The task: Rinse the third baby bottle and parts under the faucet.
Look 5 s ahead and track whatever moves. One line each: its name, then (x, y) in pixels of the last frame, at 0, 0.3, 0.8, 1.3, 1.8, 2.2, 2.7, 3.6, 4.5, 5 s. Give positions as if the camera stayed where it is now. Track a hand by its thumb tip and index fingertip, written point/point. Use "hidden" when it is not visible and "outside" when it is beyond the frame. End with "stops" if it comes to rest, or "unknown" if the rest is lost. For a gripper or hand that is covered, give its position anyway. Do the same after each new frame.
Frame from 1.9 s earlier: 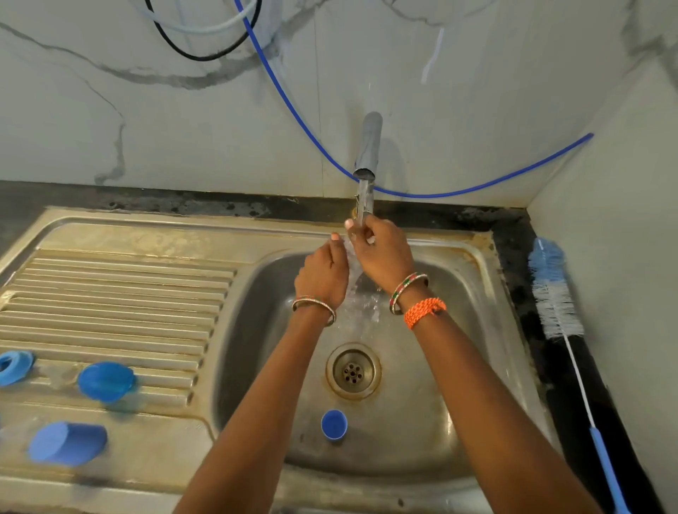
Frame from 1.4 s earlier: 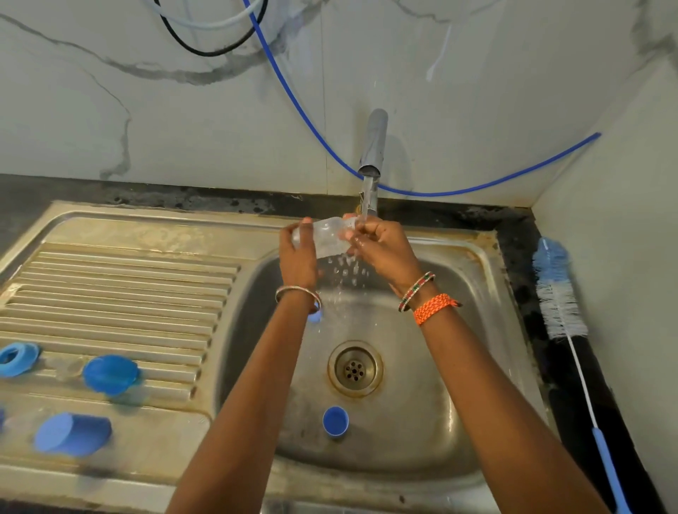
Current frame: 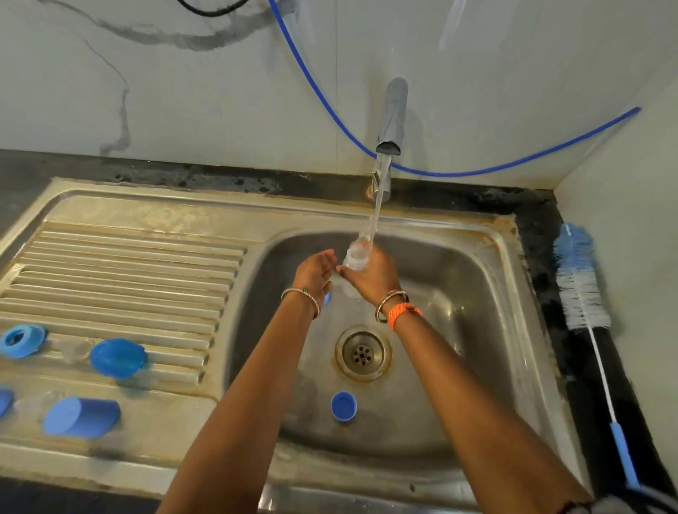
small clear baby bottle: (356, 265) (356, 252) (361, 254) (356, 257) (352, 263) (377, 234) (366, 249) (363, 252) (74, 259) (76, 263)
left hand: (326, 259)/(339, 254) (339, 233)/(361, 240) (341, 237)/(360, 244) (343, 265)/(360, 258) (327, 263)/(340, 257) (328, 267)/(342, 262) (329, 278)/(341, 277) (356, 260)/(347, 243) outside outside
right hand: (337, 264)/(352, 247) (363, 232)/(352, 243) (364, 237)/(347, 247) (350, 244)/(362, 220) (340, 250)/(354, 242) (363, 227)/(381, 215) (362, 233)/(374, 223) (329, 279)/(350, 266) outside outside

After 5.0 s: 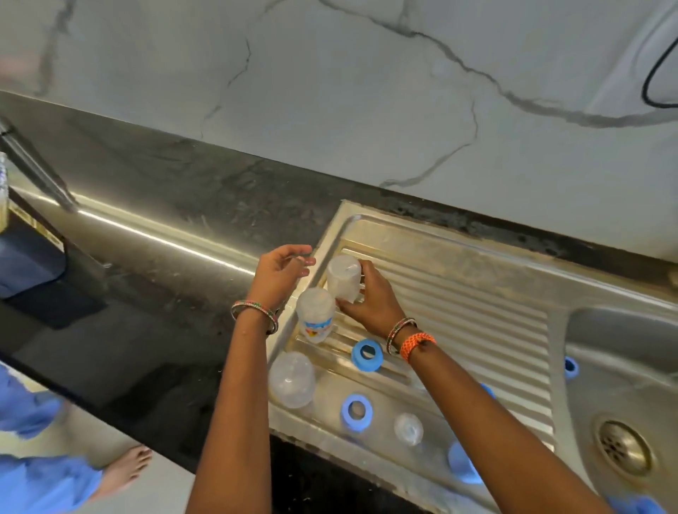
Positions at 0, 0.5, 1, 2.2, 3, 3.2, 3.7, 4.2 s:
small clear baby bottle: (344, 278) (330, 283) (316, 288) stops
small blue bottle collar ring: (570, 368) (570, 368) (561, 364) outside outside outside outside outside
left hand: (299, 261)/(310, 251) (365, 234)/(371, 220) (590, 326)/(606, 326) outside outside outside outside outside
right hand: (332, 300)/(346, 266) (412, 289)/(419, 256) (566, 379)/(563, 351) outside outside outside outside outside

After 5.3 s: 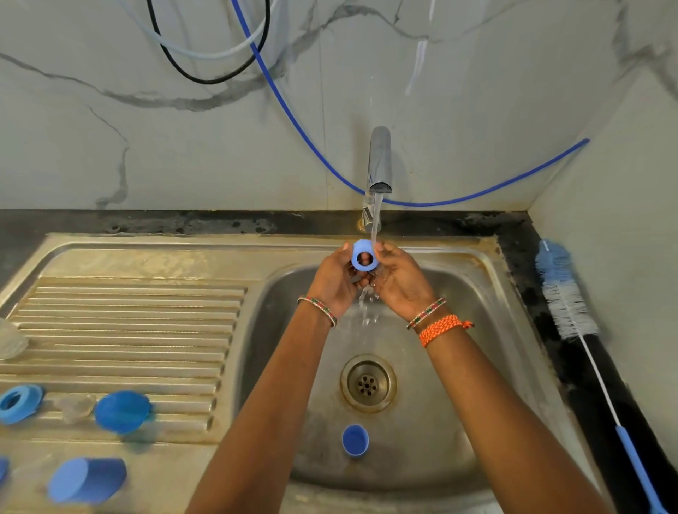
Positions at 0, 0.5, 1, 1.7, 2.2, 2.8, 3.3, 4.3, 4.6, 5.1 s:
small blue bottle collar ring: (364, 255) (367, 266) (372, 285) (370, 279) (370, 278) (371, 277) (370, 279) (371, 274) (360, 269) (205, 297)
left hand: (351, 244)/(369, 249) (357, 249)/(374, 257) (368, 269)/(374, 276) (368, 261)/(374, 270) (367, 261)/(375, 269) (367, 260)/(375, 268) (366, 261)/(375, 269) (365, 258)/(383, 263) (351, 275)/(360, 267) (163, 311)/(178, 291)
right hand: (373, 246)/(365, 247) (391, 239)/(374, 262) (363, 210)/(379, 216) (366, 212)/(376, 215) (366, 210)/(375, 215) (366, 209)/(377, 219) (366, 208)/(376, 219) (377, 248)/(368, 261) (354, 253)/(354, 259) (205, 310)/(220, 280)

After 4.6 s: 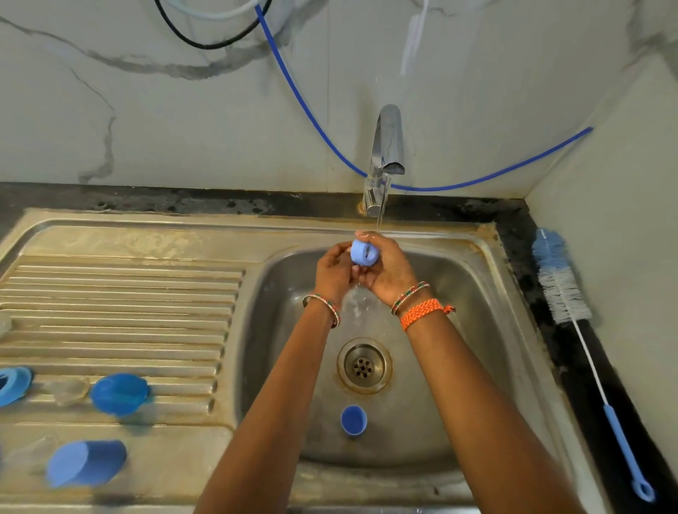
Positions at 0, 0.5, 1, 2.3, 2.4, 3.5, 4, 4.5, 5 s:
small blue bottle collar ring: (364, 252) (220, 275) (39, 329) stops
clear bottle nipple: hidden hidden hidden (337, 299) (347, 271) (363, 254) (362, 263) (360, 259) (359, 255)
left hand: (352, 258)/(362, 251) (160, 292)/(176, 271) outside (315, 283)/(311, 283) (339, 270)/(340, 273) (361, 259)/(367, 259) (353, 258)/(355, 254) (356, 267)/(352, 266) (349, 250)/(360, 258)
right hand: (357, 236)/(358, 241) (204, 292)/(219, 260) (34, 347)/(31, 320) (330, 303)/(333, 299) (345, 275)/(353, 274) (357, 258)/(352, 259) (360, 242)/(354, 257) (354, 258)/(352, 267) (355, 256)/(349, 264)

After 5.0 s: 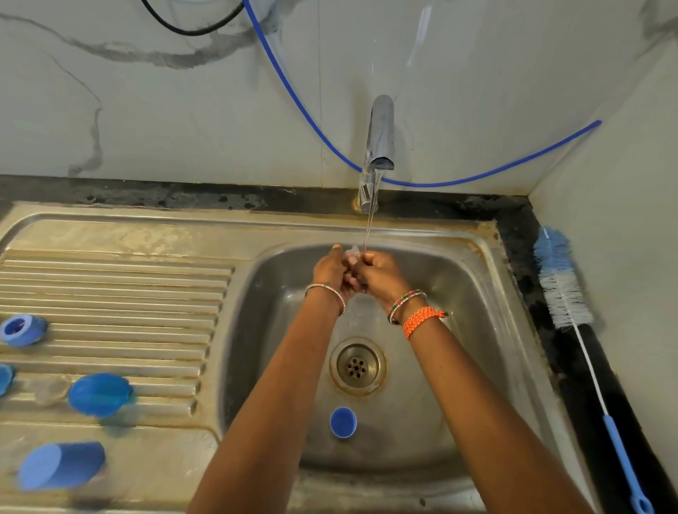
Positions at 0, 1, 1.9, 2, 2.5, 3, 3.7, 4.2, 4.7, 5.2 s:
clear bottle nipple: (353, 254) (357, 260) (357, 262) (369, 265) (318, 287) (93, 308) (88, 323) (85, 332) stops
small blue bottle cap: (343, 423) (343, 423) (343, 423) (343, 423) (343, 423) (343, 423) (343, 423) (342, 427) (361, 258) (367, 245)
left hand: (342, 248)/(353, 258) (351, 248)/(360, 267) (333, 271)/(343, 267) (334, 269)/(346, 263) (312, 290)/(314, 279) (42, 336)/(53, 302) (71, 309)/(84, 287) (310, 346)/(327, 322) (350, 253)/(351, 241) (348, 240)/(374, 262)
right hand: (348, 255)/(342, 264) (350, 265)/(364, 242) (365, 253)/(354, 257) (367, 262)/(352, 260) (311, 279)/(309, 279) (94, 305)/(80, 300) (165, 295)/(140, 261) (341, 448)/(337, 413) (356, 235)/(352, 243) (373, 221)/(362, 240)

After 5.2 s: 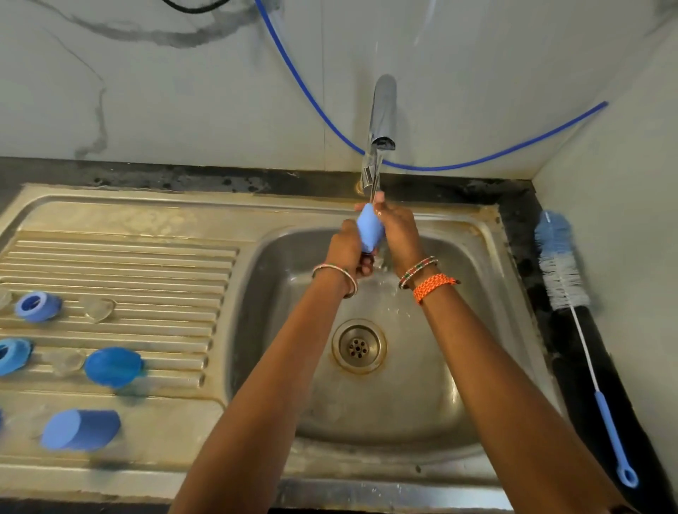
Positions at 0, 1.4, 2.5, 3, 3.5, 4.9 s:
small blue bottle cap: (369, 227) (354, 224) (363, 235) (371, 220) (370, 238) (192, 276)
left hand: (350, 222)/(375, 243) (340, 209)/(348, 224) (317, 236)/(326, 234) (332, 230)/(350, 228) (327, 246)/(342, 242) (121, 252)/(108, 225)
right hand: (374, 202)/(364, 221) (350, 211)/(357, 220) (354, 249)/(362, 234) (378, 211)/(358, 215) (360, 248)/(363, 222) (187, 291)/(183, 263)

